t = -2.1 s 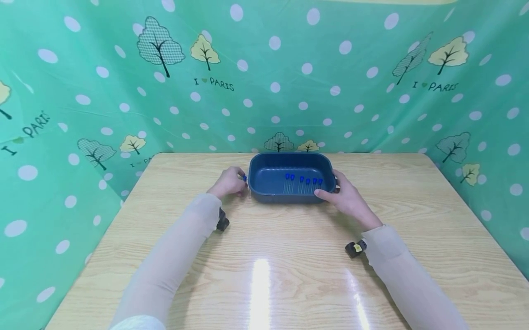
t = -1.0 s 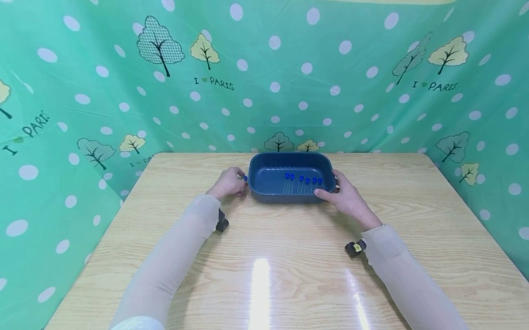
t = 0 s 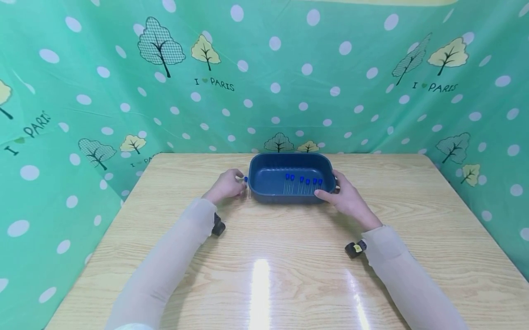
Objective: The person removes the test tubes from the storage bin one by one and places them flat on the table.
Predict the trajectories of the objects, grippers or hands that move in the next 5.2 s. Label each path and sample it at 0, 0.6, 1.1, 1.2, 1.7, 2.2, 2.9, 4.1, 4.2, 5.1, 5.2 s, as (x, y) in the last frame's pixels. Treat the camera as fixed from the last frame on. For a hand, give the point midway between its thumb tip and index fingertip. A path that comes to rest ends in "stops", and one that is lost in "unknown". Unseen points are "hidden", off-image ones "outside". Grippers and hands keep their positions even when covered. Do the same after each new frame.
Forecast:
left hand: (240, 181) (240, 182) (239, 183) (239, 182) (241, 180) (242, 177) (244, 175) (267, 175) (268, 174) (277, 172) (278, 173)

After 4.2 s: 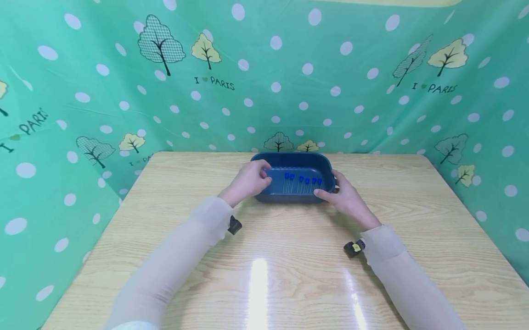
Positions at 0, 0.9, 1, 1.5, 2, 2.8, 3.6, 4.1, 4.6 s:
left hand: (268, 174) (277, 172) (278, 172) (283, 174) stops

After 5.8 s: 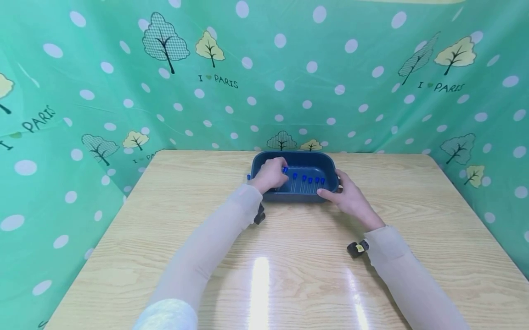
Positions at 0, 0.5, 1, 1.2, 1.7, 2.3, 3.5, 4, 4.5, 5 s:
clear test tube with blue cap: (283, 177) (279, 171) (274, 168) (271, 169) (264, 170) (258, 172) (244, 178) (242, 181) stops
left hand: (284, 172) (279, 167) (275, 163) (273, 163) (266, 165) (259, 167) (243, 172) (241, 175) stops

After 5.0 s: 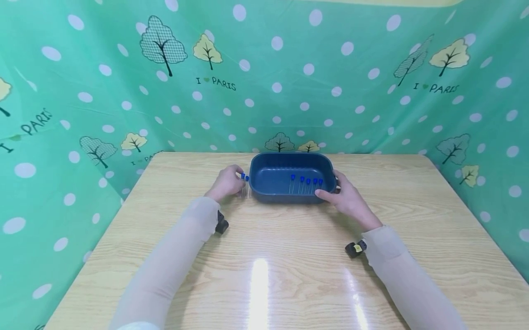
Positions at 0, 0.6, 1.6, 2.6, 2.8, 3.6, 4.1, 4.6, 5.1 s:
left hand: (238, 179) (236, 180) (236, 181) (237, 179) (237, 179) (236, 183) (236, 187) stops

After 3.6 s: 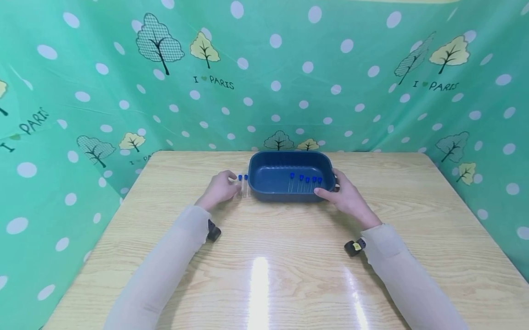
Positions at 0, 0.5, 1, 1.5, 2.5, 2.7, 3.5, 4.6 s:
left hand: (234, 182) (235, 187) (236, 189) (237, 189) (251, 183) (253, 182) (269, 176) (281, 174)

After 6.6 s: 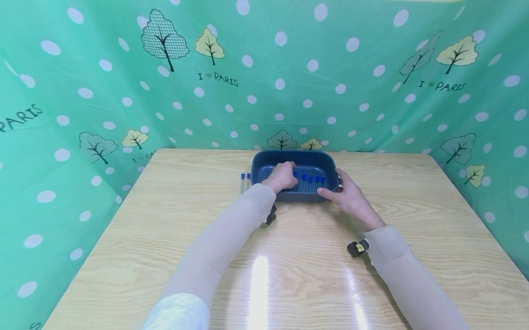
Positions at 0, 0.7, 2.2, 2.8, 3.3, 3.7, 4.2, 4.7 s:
clear test tube with blue cap: (293, 182) (293, 181) (292, 180) (291, 178) (291, 175) (289, 170) (286, 170) (280, 171)
left hand: (293, 173) (292, 176) (291, 174) (291, 173) (291, 170) (290, 165) (287, 165) (281, 166)

